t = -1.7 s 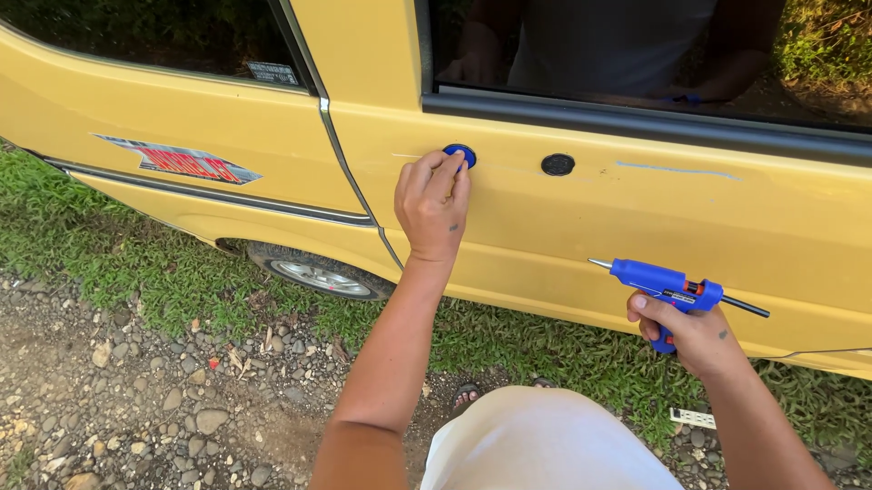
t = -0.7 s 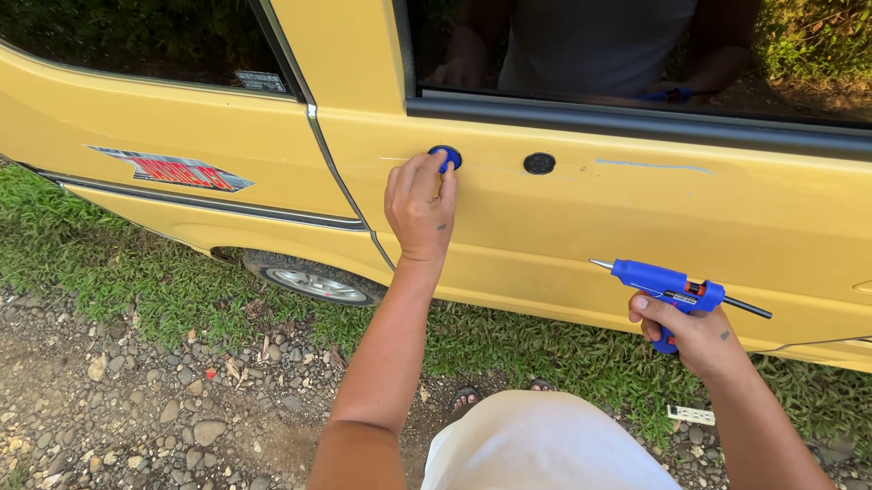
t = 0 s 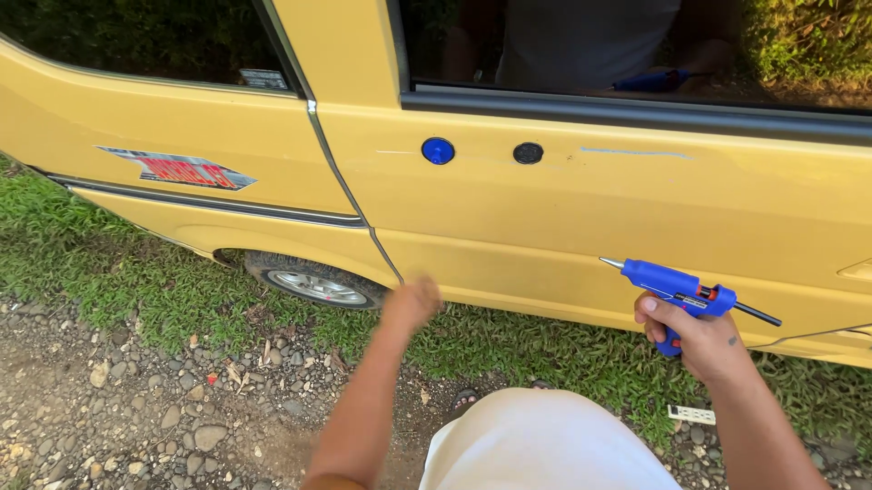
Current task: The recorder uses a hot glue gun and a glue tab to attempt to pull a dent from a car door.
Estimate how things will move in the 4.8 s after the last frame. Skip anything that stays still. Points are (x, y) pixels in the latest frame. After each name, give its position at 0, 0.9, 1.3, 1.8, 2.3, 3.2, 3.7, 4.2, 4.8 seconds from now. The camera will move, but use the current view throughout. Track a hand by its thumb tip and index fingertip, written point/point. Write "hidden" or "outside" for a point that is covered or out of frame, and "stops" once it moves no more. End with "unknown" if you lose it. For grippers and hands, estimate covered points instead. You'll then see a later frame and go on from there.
blue hot glue gun: (677, 290) (696, 287) (704, 286) (697, 279) (713, 285) (727, 283) (731, 279) (739, 281) (738, 279)
left hand: (437, 297)/(433, 293) (465, 379)/(456, 382) (435, 372)/(429, 380) (435, 389)/(440, 389) (441, 391)/(442, 390) stops
right hand: (646, 302)/(647, 305) (669, 299)/(658, 298) (679, 301)/(670, 301) (674, 296)/(666, 302) (694, 301)/(681, 310) (704, 295)/(694, 301) (709, 292)/(696, 298) (750, 289)/(722, 294) (748, 290)/(722, 296)

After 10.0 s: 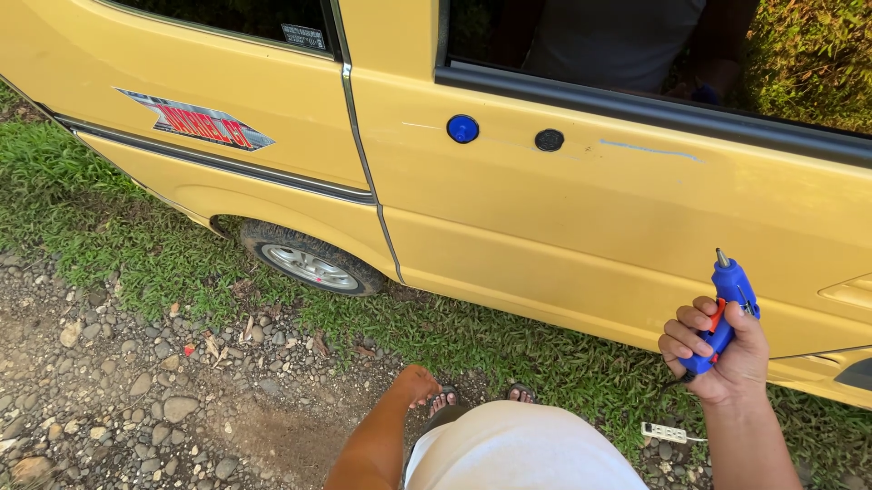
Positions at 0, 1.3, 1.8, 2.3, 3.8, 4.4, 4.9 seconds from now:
left hand: (442, 389)/(436, 391) (458, 139)/(453, 133) (457, 139)/(453, 137) (456, 141)/(454, 138) (457, 137)/(454, 136) (420, 218)/(416, 219) (408, 394)/(411, 397)

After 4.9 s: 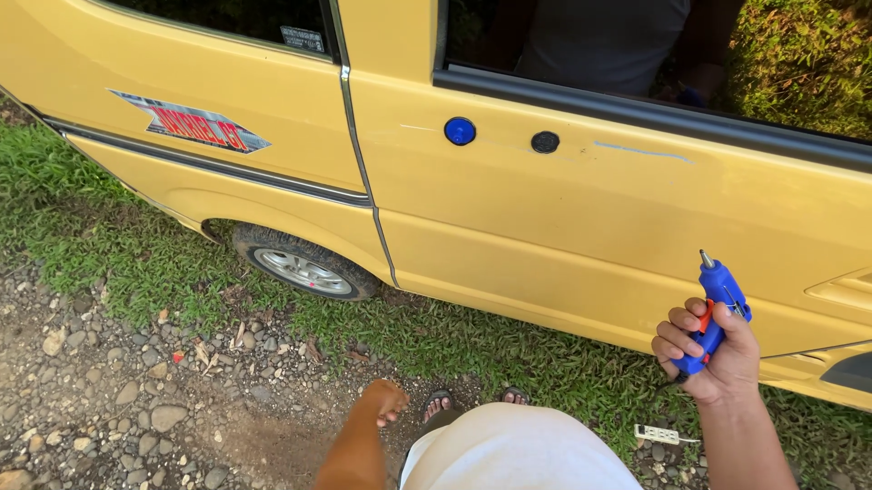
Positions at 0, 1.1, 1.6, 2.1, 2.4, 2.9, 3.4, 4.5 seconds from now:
blue hot glue gun: (722, 294) (711, 289) (713, 289) (714, 289) (718, 292) (721, 298) (769, 381) outside
left hand: (403, 399)/(407, 402) (423, 373)/(418, 376) (423, 373)/(419, 377) (425, 372)/(422, 376) (425, 372)/(422, 377) (427, 375)/(424, 378) (419, 398)/(415, 400) (550, 435)/(545, 434)
right hand: (723, 309)/(703, 313) (716, 305)/(694, 308) (717, 305)/(697, 309) (719, 306)/(698, 315) (722, 308)/(702, 317) (721, 314)/(702, 321) (756, 392)/(736, 394) outside

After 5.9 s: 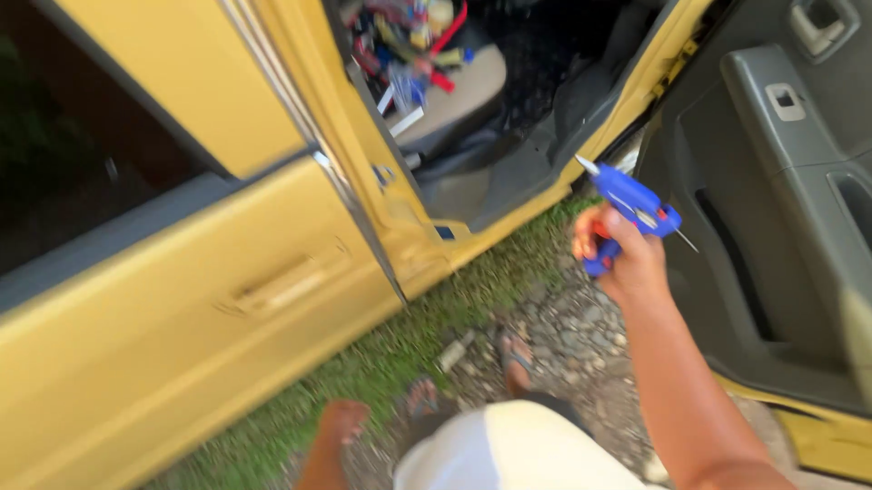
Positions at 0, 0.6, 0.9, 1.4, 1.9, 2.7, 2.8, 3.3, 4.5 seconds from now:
blue hot glue gun: (629, 206) (648, 125) (640, 92) (587, 38) outside outside outside outside outside
clear bag of blue tabs: (406, 87) (406, 87) (406, 87) (406, 87) (406, 87) (445, 88) stops
left hand: (366, 401)/(366, 406) (455, 421)/(456, 415) (410, 398)/(417, 395) (478, 283)/(477, 285) (430, 104)/(422, 104) (444, 93)/(429, 97) (447, 90)/(440, 92) (418, 102)/(416, 103) (378, 103)/(361, 123)
right hand: (611, 217)/(598, 212) (638, 141)/(624, 144) (622, 108)/(617, 113) (571, 53)/(568, 58) (576, 12)/(575, 14) outside outside outside outside

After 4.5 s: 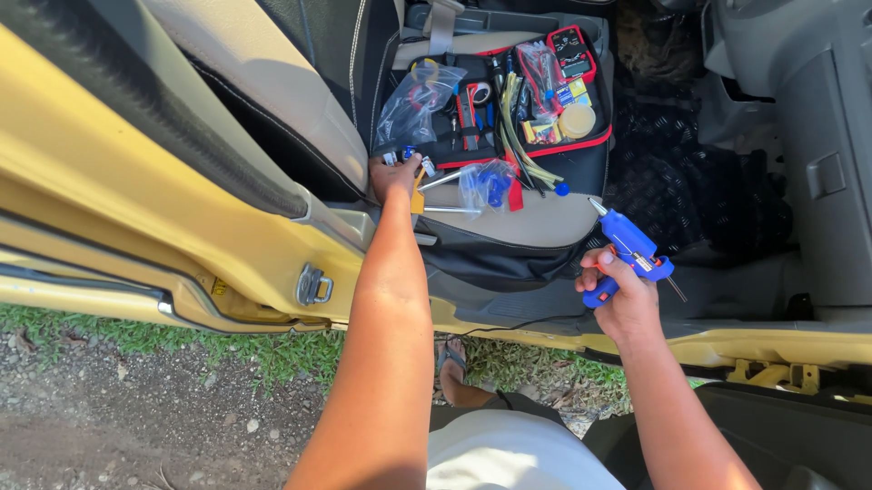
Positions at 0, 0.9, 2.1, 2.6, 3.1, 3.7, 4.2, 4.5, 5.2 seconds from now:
blue hot glue gun: (629, 248) (548, 211) (509, 167) hidden hidden (651, 239) (635, 230) (628, 227) (518, 311)
gold dent puller with silver handles: (413, 188) (457, 232) (470, 209) (495, 193) (538, 180) (462, 196) (444, 182) (433, 178) (433, 178)
small blue glue tab: (407, 154) (458, 219) (478, 205) hidden hidden (615, 265) (595, 248) (589, 243) (484, 347)
left hand: (419, 156)/(391, 157) (466, 229)/(421, 207) (478, 223)/(438, 205) (507, 204)/(463, 187) (535, 179)/(488, 170) (456, 168)/(429, 161) (437, 159)/(415, 153) (477, 196)/(467, 184) (485, 347)/(472, 331)
right hand: (603, 258)/(604, 254) (514, 240)/(520, 215) (485, 203)/(478, 162) unknown

